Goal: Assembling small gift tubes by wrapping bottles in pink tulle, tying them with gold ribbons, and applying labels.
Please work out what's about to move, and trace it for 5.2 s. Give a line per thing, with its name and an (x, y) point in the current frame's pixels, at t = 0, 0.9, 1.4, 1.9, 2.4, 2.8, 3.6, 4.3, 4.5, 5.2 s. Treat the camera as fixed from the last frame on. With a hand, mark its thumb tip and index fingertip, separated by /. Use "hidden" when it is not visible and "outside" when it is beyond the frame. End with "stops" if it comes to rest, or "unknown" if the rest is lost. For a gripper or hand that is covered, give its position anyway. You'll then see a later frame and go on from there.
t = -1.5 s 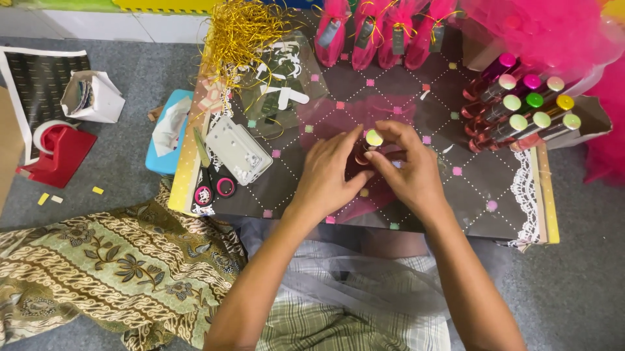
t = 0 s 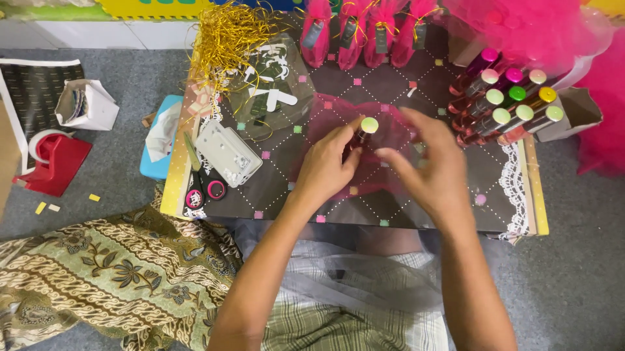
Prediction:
small bottle with pale gold cap: (361, 137) (372, 140) (375, 144) stops
sheer pink tulle piece: (359, 151) (359, 151) (359, 151) (363, 150) (367, 148) (368, 140) (366, 134) (356, 143) (350, 145) (375, 140)
left hand: (359, 152)/(364, 121) (326, 155)/(316, 115) (319, 145)/(304, 115) (345, 96)/(341, 102) (364, 107)/(373, 99) (372, 114)/(383, 107) (380, 175)/(379, 143) (311, 124)/(310, 121) (317, 92)/(296, 94) (375, 111)/(384, 105)
right hand: (380, 152)/(403, 111) (372, 151)/(368, 117) (400, 159)/(411, 112) (410, 185)/(435, 140) (417, 155)/(407, 142) (392, 129)/(396, 117) (388, 126)/(397, 112) (387, 132)/(395, 115) (384, 134)/(390, 121) (395, 118)/(401, 116)

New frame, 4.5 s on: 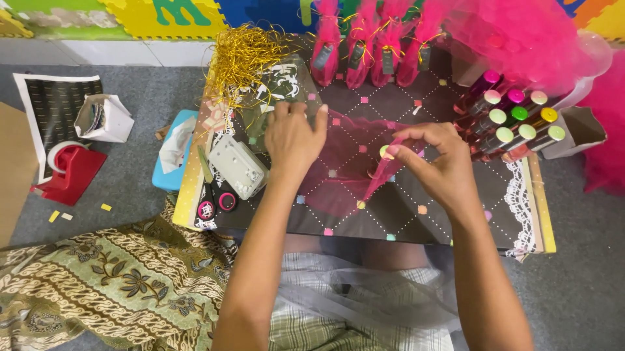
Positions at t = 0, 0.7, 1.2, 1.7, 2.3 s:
sheer pink tulle piece: (357, 163) (378, 160) stops
left hand: (325, 109)/(305, 110) (382, 130)/(390, 124) (375, 125)/(387, 122) (384, 126)/(391, 112) (384, 138)/(387, 102)
right hand: (389, 151)/(396, 138) (401, 136)/(407, 134) (408, 136)/(392, 124) (408, 135)/(388, 131) (398, 136)/(401, 133)

